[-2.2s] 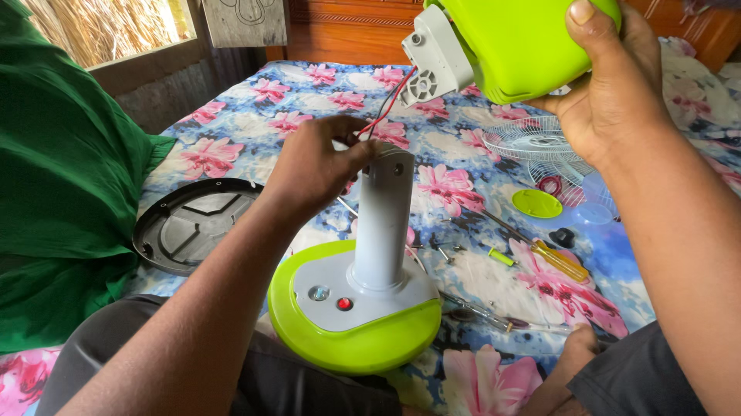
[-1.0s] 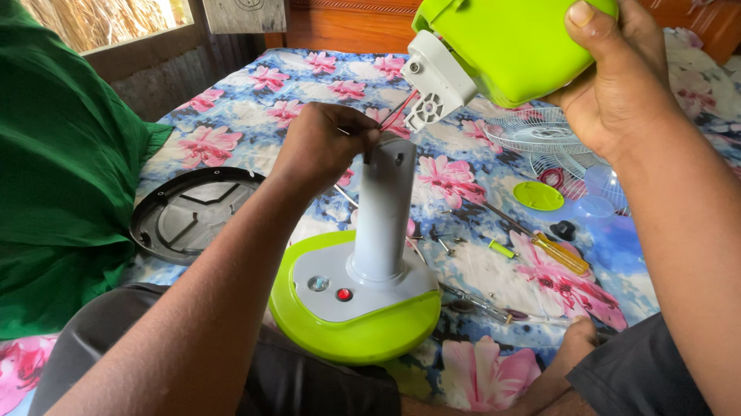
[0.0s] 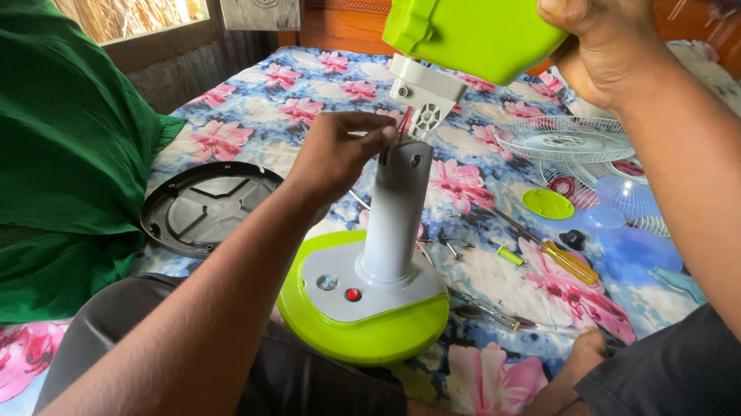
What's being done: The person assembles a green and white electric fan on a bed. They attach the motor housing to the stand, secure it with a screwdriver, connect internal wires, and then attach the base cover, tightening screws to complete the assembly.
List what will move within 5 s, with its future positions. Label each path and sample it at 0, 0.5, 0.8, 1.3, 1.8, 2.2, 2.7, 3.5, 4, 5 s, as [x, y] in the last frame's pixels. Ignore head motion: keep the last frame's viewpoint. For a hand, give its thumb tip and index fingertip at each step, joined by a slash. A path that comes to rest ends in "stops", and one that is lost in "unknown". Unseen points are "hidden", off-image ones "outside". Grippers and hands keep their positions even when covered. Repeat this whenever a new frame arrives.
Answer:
green fan motor housing: [472, 35] [447, 35] [437, 45] [423, 52] [412, 53] [408, 50] [379, 26] [347, 30] [346, 39] [377, 26]
white fan stand with green base: [377, 265] [377, 265] [380, 264] [378, 264] [377, 261] [379, 261] [374, 243] [365, 207] [361, 218] [370, 244]
silver metal bolt: [453, 250] [453, 250] [453, 250] [453, 250] [453, 250] [453, 250] [453, 250] [453, 250] [453, 250] [411, 131]
left hand: [390, 134]/[392, 131] [399, 142]/[399, 138] [379, 154]/[381, 134] [397, 162]/[396, 141] [408, 167]/[373, 126] [406, 156]/[395, 130] [367, 92]/[382, 114] [334, 74]/[359, 99] [358, 105]/[358, 113] [380, 133]/[374, 128]
right hand: [548, 5]/outside [525, 10]/outside [521, 23]/[499, 7] [495, 33]/[472, 13] [483, 54]/outside [472, 58]/outside [472, 50]/[480, 25] [432, 179]/[422, 167] [448, 200]/[441, 197] [419, 141]/[424, 145]

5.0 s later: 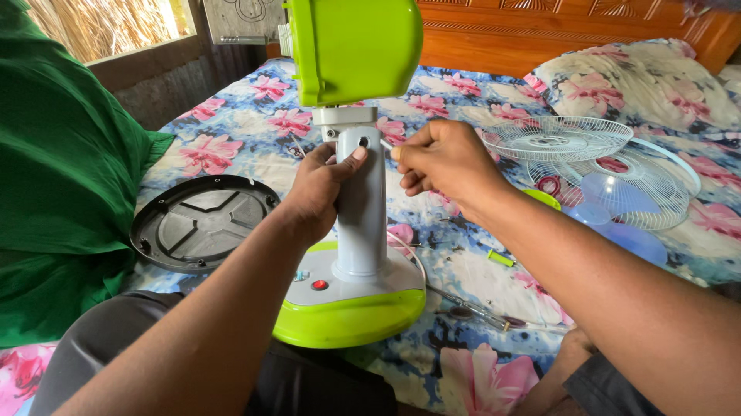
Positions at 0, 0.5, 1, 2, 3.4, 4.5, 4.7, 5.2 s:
green fan motor housing: [353, 49] [378, 66] [342, 85] [346, 68] [345, 84] [345, 86] [344, 79] [344, 77]
yellow-handled screwdriver: hidden hidden hidden [535, 252] [479, 222] [481, 214] stops
silver metal bolt: [388, 146] [379, 160] [377, 160] [371, 161] stops
left hand: [360, 148]/[356, 144] [381, 167]/[373, 160] [380, 168]/[351, 136] [372, 169]/[342, 140] [373, 160]/[352, 146] [370, 165]/[352, 145] stops
right hand: [398, 155]/[403, 159] [389, 160]/[394, 166] [394, 159]/[392, 169] [543, 276]/[550, 264] [489, 243]/[497, 238] [496, 211]/[485, 228] [491, 220]/[486, 227] [488, 221]/[485, 231]

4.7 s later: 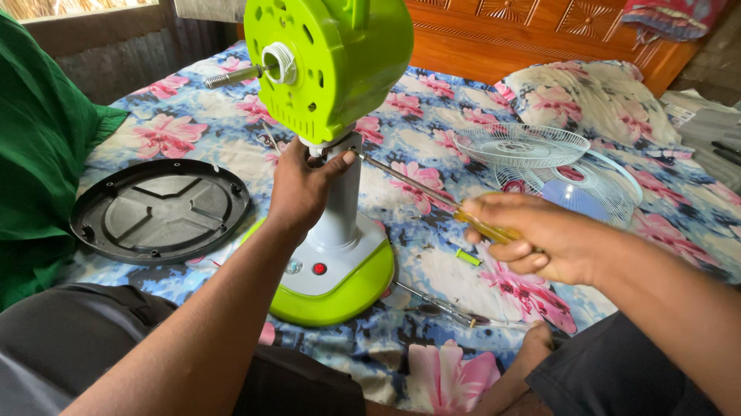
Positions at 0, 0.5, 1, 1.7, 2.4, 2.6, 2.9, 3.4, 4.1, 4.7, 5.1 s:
green fan motor housing: [329, 65] [329, 63] [330, 63] [333, 66] [334, 60] [335, 61] [329, 59] [324, 50] [330, 58] stops
left hand: [353, 157]/[334, 136] [351, 158]/[335, 138] [352, 160]/[334, 137] [351, 164]/[337, 139] [349, 162]/[334, 138] [349, 164]/[335, 138] [349, 162]/[335, 137] [356, 169]/[329, 137] [345, 171]/[329, 144] stops
right hand: [471, 219]/[465, 225] [467, 219]/[463, 229] [462, 222]/[459, 211] [464, 215]/[455, 229] [465, 201]/[448, 231] [466, 217]/[464, 217] [478, 206]/[468, 210] [478, 228]/[470, 204] [488, 228]/[480, 222] [505, 195]/[489, 211] [486, 202]/[477, 223]

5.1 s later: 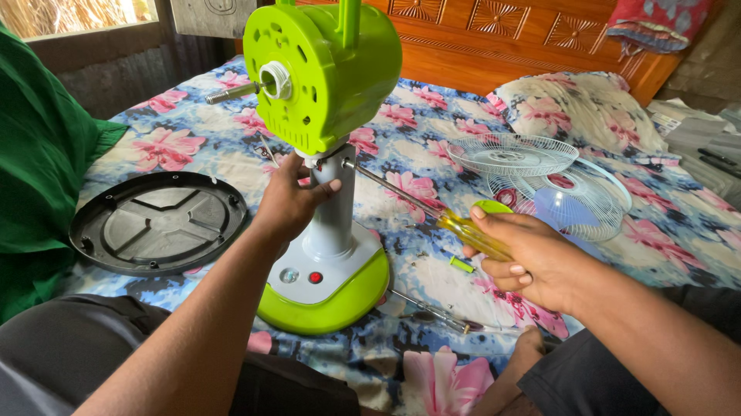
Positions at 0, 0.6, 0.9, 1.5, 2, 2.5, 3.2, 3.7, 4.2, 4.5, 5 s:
yellow-handled screwdriver: [445, 218] [454, 203] [453, 208] [444, 218] [451, 217] [443, 219] [443, 219] [450, 214] [443, 217] stops
right hand: [475, 213]/[468, 233] [477, 223]/[476, 211] [476, 218]/[468, 220] [455, 229]/[449, 229] [454, 239]/[449, 232] [460, 212]/[456, 231] [458, 234]/[457, 225] [466, 224]/[461, 226] [465, 220]/[459, 224] [455, 230]/[454, 236] [465, 221]/[460, 238]

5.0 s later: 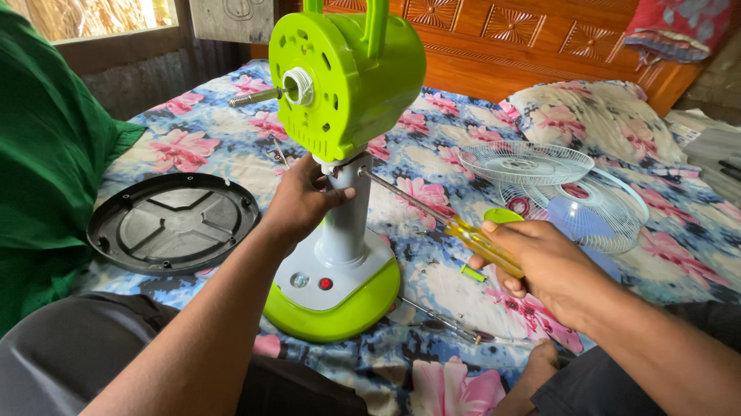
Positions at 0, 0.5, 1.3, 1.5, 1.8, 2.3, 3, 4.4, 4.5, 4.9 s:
left hand: [353, 194]/[343, 159] [353, 196]/[341, 158] [353, 196]/[342, 159] [355, 197]/[342, 160] [355, 196]/[342, 158] [353, 179]/[337, 152] [353, 181]/[341, 156] [359, 184]/[338, 163] stops
right hand: [481, 231]/[475, 248] [480, 240]/[476, 248] [478, 234]/[473, 252] [475, 249]/[473, 237] [478, 258]/[481, 241] [476, 229]/[471, 245] [485, 226]/[477, 248] [487, 233]/[477, 245] [480, 241]/[478, 237] [479, 248]/[473, 239]

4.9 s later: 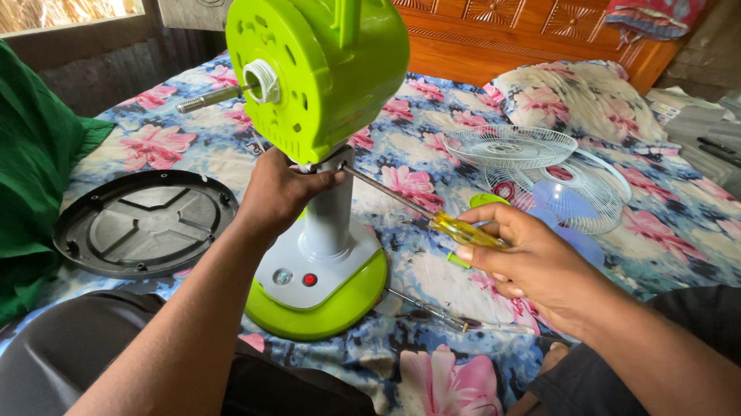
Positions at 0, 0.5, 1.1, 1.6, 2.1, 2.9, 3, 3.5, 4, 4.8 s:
yellow-handled screwdriver: [438, 221] [438, 217] [436, 220] [439, 219] [437, 222] [431, 224] [434, 227] [425, 228] stops
right hand: [464, 241]/[458, 231] [476, 223]/[464, 250] [473, 221]/[465, 248] [466, 232]/[464, 232] [456, 229]/[453, 232] [461, 212]/[441, 241] [453, 231]/[442, 236] [440, 225]/[424, 229] [434, 214]/[421, 240] [439, 219]/[418, 228]

